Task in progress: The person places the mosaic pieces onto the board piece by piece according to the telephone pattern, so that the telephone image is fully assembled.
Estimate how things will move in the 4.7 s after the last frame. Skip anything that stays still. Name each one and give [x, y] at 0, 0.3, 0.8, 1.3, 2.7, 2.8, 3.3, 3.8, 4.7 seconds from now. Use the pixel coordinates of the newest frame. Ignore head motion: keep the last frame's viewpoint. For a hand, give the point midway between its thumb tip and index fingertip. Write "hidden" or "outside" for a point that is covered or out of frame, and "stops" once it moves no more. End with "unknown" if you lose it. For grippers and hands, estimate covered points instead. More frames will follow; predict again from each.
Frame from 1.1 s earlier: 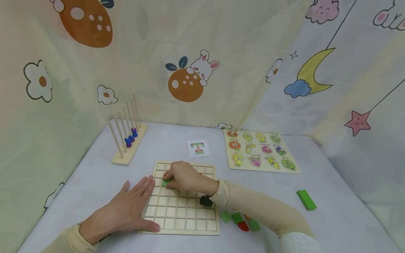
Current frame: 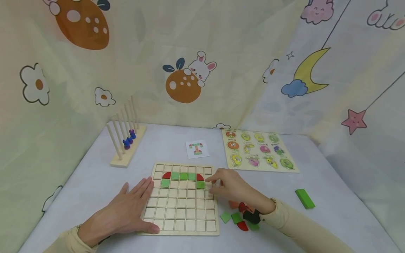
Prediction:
orange square tile: [234, 204] [234, 204] [233, 203] [232, 202] [188, 183] [187, 182] [184, 184] stops
right hand: [208, 188] [233, 194] [234, 205] [233, 204] [187, 185] [185, 184] [182, 187] [181, 187] [208, 189]

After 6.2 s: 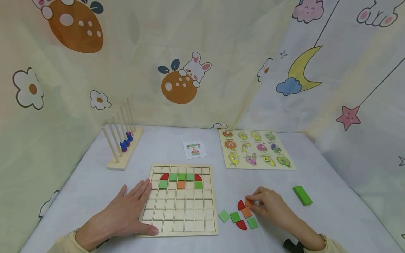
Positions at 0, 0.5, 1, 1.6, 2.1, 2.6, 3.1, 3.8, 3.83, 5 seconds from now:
orange square tile: [249, 202] [249, 201] [219, 193] [180, 190] stops
right hand: [249, 206] [249, 203] [219, 196] [179, 193] [180, 198] [179, 197] [183, 197] [241, 209] [242, 209] [247, 213]

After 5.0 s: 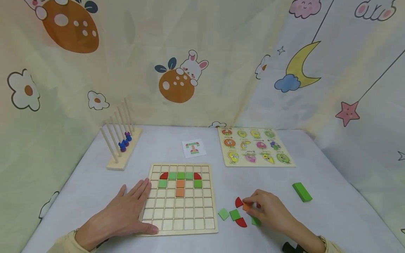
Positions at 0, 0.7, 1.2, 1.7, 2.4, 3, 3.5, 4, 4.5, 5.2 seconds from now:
orange square tile: [247, 207] [217, 207] [183, 199] [179, 202] stops
right hand: [246, 211] [215, 208] [181, 201] [177, 205] [178, 205] [220, 202] [235, 212] [241, 208] stops

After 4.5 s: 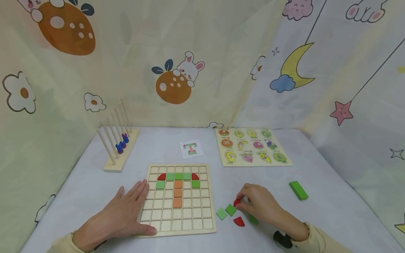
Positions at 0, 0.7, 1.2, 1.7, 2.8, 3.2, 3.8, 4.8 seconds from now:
red quarter-circle tile: [237, 202] [238, 202] [217, 192] [178, 193] [167, 204] stops
right hand: [238, 207] [239, 206] [218, 197] [176, 198] [167, 207] [166, 207] [172, 204] [241, 225]

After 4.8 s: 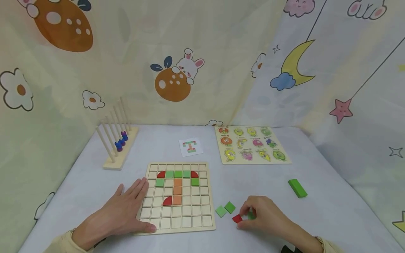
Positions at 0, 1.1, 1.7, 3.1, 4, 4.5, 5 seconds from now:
red quarter-circle tile: [237, 219] [236, 215] [235, 213] [190, 193] [186, 200] stops
right hand: [240, 223] [235, 220] [234, 216] [188, 197] [184, 203] stops

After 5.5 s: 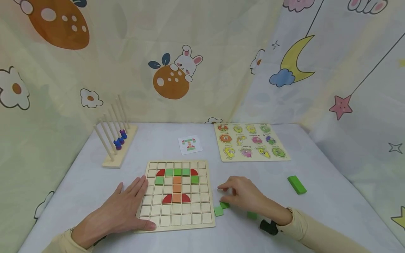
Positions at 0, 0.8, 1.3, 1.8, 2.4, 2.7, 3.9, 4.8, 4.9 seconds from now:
green square tile: [225, 204] [224, 204] [225, 202] [209, 196] [167, 207] stops
right hand: [220, 196] [225, 207] [226, 206] [209, 198] [165, 210] [166, 212] [166, 212] [222, 209] [221, 212]

